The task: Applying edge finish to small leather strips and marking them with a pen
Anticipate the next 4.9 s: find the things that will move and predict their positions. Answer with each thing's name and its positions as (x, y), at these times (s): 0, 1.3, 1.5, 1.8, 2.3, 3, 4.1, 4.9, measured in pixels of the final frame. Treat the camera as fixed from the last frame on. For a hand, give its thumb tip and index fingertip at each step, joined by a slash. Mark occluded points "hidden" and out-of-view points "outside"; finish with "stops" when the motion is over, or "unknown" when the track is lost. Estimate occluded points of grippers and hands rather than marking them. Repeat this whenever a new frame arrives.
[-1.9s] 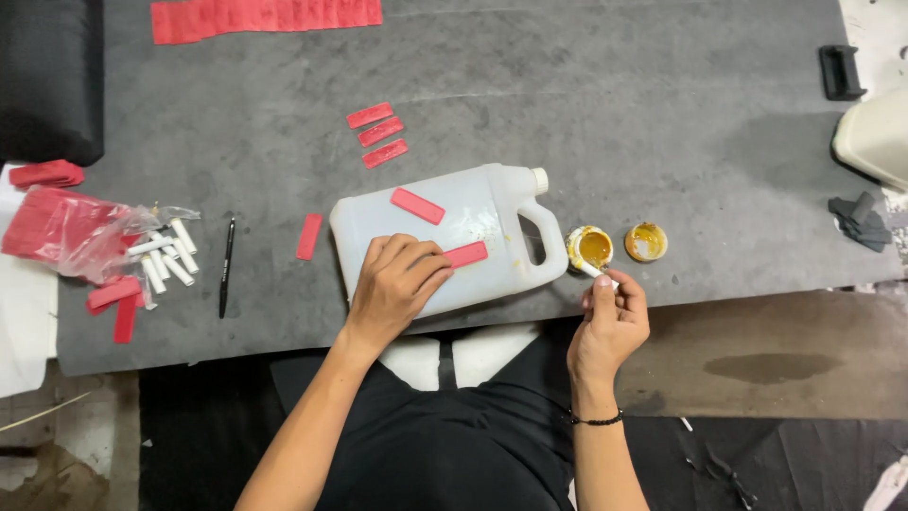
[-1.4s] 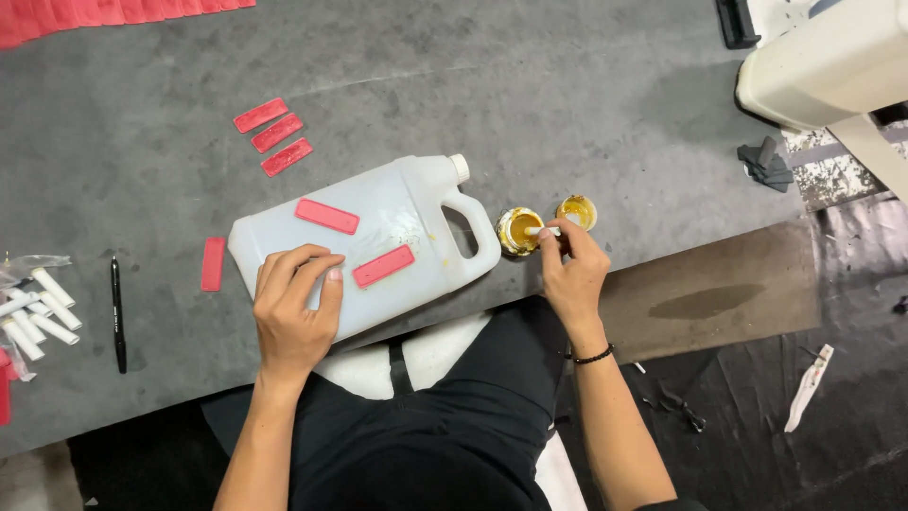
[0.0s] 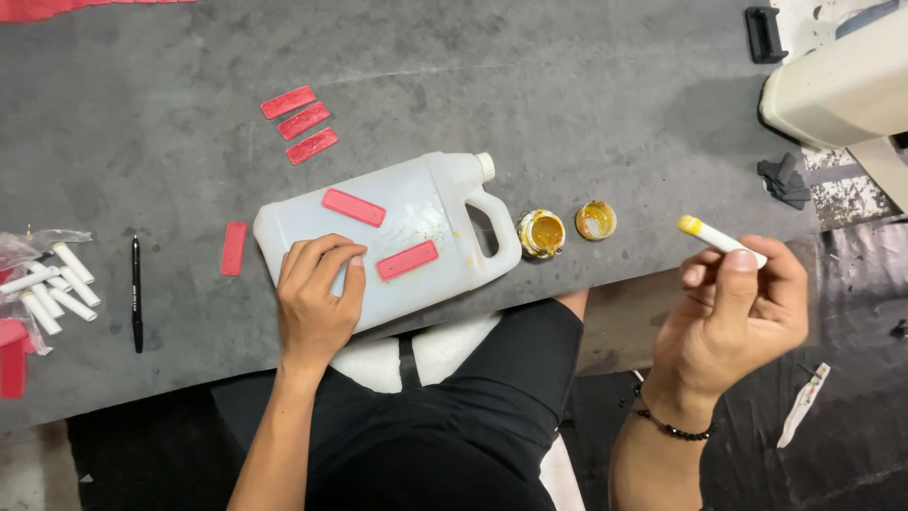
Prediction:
white applicator stick with yellow tip: (721, 241) (435, 258) (415, 273) (391, 275) (386, 269) (392, 277) (394, 274) (412, 268)
left hand: (350, 257)/(363, 250) (347, 258)/(357, 255) (345, 259)/(355, 256) (342, 258)/(354, 254) (337, 258)/(349, 254) stops
right hand: (745, 250)/(743, 246) (439, 259)/(439, 252) (417, 271)/(416, 267) (392, 274)/(389, 269) (391, 270)/(386, 265) (398, 279)/(393, 277) (398, 273)/(396, 272) (420, 269)/(416, 270)

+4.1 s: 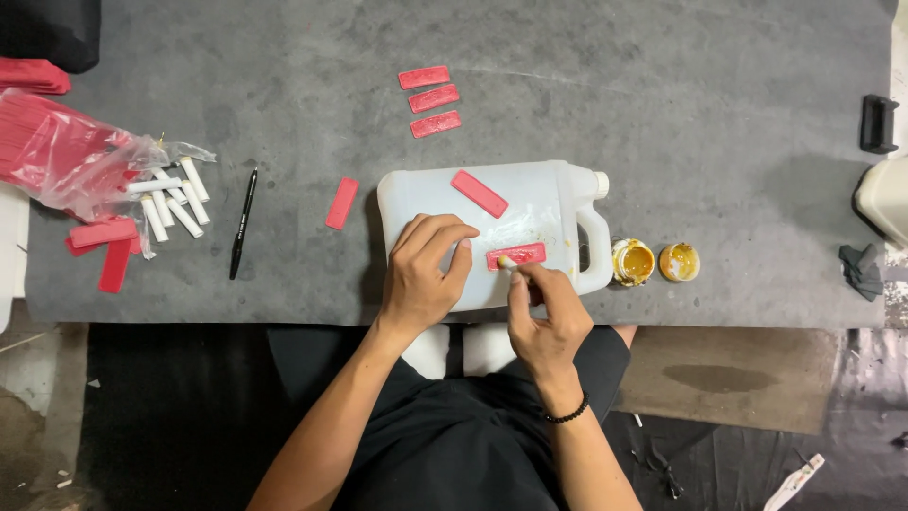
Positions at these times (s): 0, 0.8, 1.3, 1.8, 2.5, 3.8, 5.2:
white applicator stick with yellow tip: (515, 268) (532, 267) (540, 259) (556, 254) (559, 255) (546, 271) (508, 275)
left hand: (464, 237)/(476, 234) (464, 236)/(479, 234) (462, 236)/(477, 233) (462, 235)/(477, 234) (461, 235)/(478, 233) (462, 236)/(479, 235) (424, 222)/(445, 214)
right hand: (519, 268)/(517, 267) (540, 270)/(537, 269) (545, 262)/(543, 259) (565, 256)/(562, 253) (562, 255)/(561, 252) (554, 274)/(550, 273) (512, 277)/(508, 276)

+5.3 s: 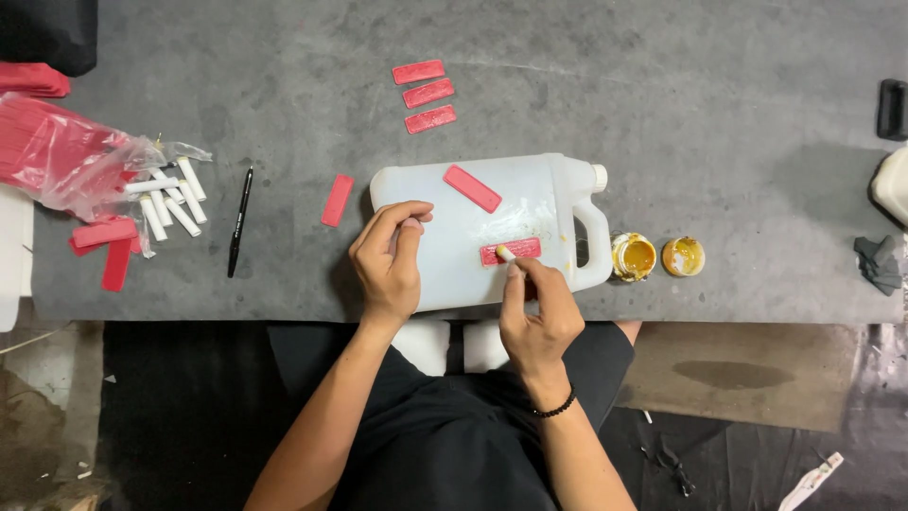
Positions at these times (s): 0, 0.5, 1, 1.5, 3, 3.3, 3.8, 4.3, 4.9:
white applicator stick with yellow tip: (512, 260) (519, 259) (511, 271) (520, 256) (581, 247) (581, 236) stops
small red leather strip: (511, 251) (511, 251) (511, 251) (511, 251) (512, 256) (511, 256) (513, 257) (515, 264) (405, 125)
left hand: (409, 219)/(431, 211) (412, 217)/(431, 208) (413, 218)/(433, 211) (414, 218)/(434, 211) (477, 265)/(485, 255) (477, 261)/(486, 258) (484, 271)/(486, 260) (485, 269)/(490, 271) (372, 139)/(375, 136)
right hand: (518, 264)/(514, 261) (527, 262)/(521, 260) (519, 276)/(513, 276) (523, 261)/(523, 259) (594, 254)/(593, 247) (593, 243)/(594, 236) stops

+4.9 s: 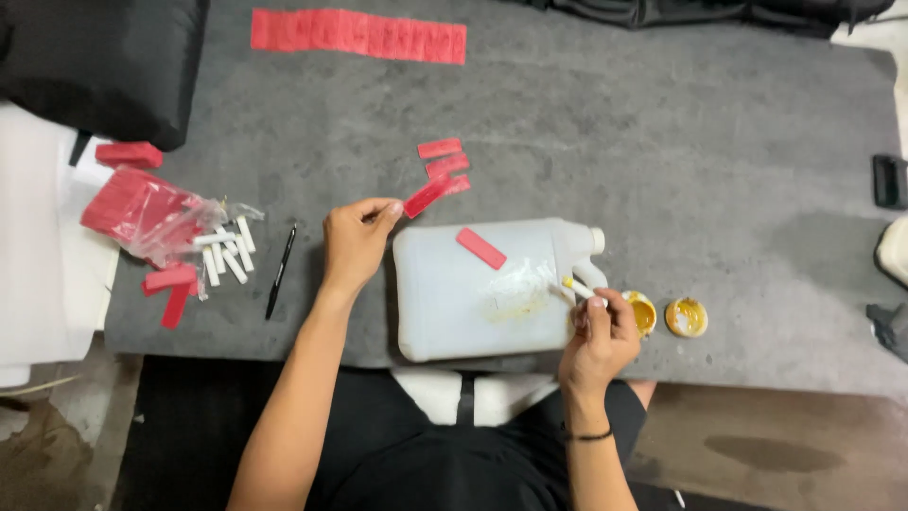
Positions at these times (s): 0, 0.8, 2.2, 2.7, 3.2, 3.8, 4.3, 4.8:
white applicator stick with yellow tip: (583, 291) (583, 289) (661, 345) (658, 321) (686, 331) (757, 354) (541, 307) (531, 305)
small red leather strip: (427, 196) (401, 183) stops
small red leather strip: (481, 248) (481, 248) (524, 303) stops
left hand: (399, 207)/(402, 205) (375, 190)/(384, 189) (523, 318)/(511, 281) (489, 291)/(495, 285) (485, 288)/(492, 285) (487, 291)/(495, 288) (480, 291)/(489, 286) (476, 290)/(486, 285)
right hand: (597, 301)/(599, 294) (597, 296)/(595, 291) (670, 355)/(674, 350) (660, 320)/(662, 317) (696, 333)/(694, 331) (783, 365)/(783, 359) (548, 309)/(548, 305) (536, 307)/(534, 305)

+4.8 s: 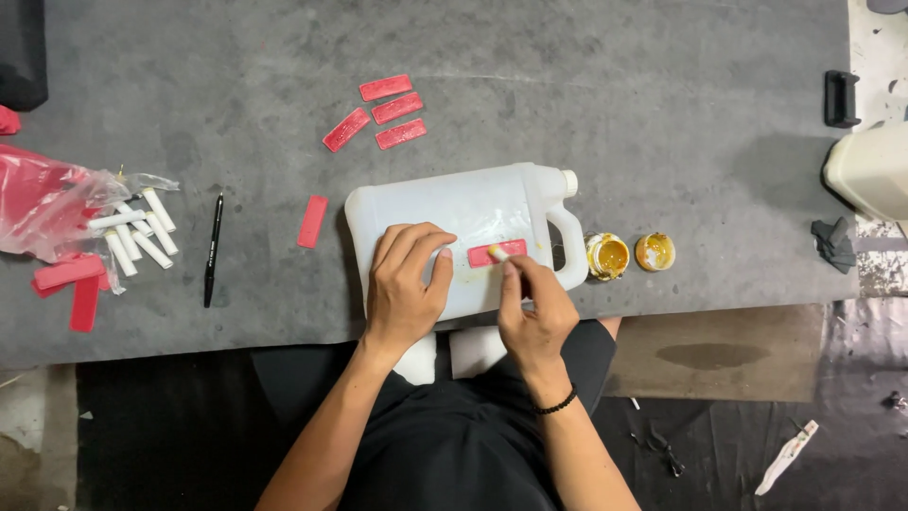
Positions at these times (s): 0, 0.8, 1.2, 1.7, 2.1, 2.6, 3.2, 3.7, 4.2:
white applicator stick with yellow tip: (505, 258) (498, 255) (482, 261) (483, 262) (506, 262) (499, 270) (495, 266) (572, 265) (578, 275)
right hand: (511, 260)/(508, 259) (506, 253)/(503, 250) (488, 261)/(486, 258) (488, 266)/(484, 261) (512, 259)/(507, 254) (505, 269)/(501, 265) (501, 268)/(499, 265) (591, 266)/(584, 261) (598, 271)/(586, 265)

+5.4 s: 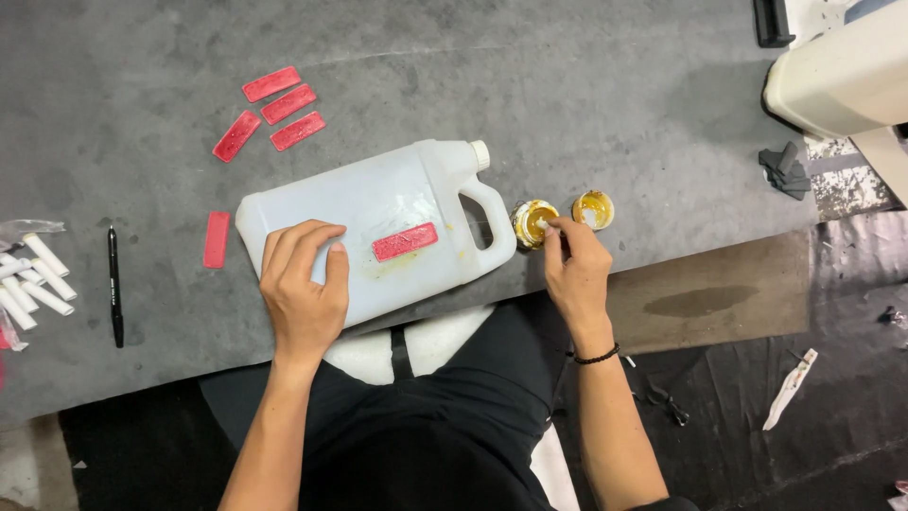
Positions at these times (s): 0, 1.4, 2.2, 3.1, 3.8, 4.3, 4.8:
white applicator stick with yellow tip: (550, 227) (446, 253) (397, 240) (430, 244) (399, 261) (437, 240) (400, 251)
right hand: (552, 229)/(549, 223) (454, 254)/(458, 248) (405, 242)/(401, 239) (438, 246)/(433, 246) (407, 265)/(400, 266) (445, 241)/(441, 240) (407, 250)/(402, 248)

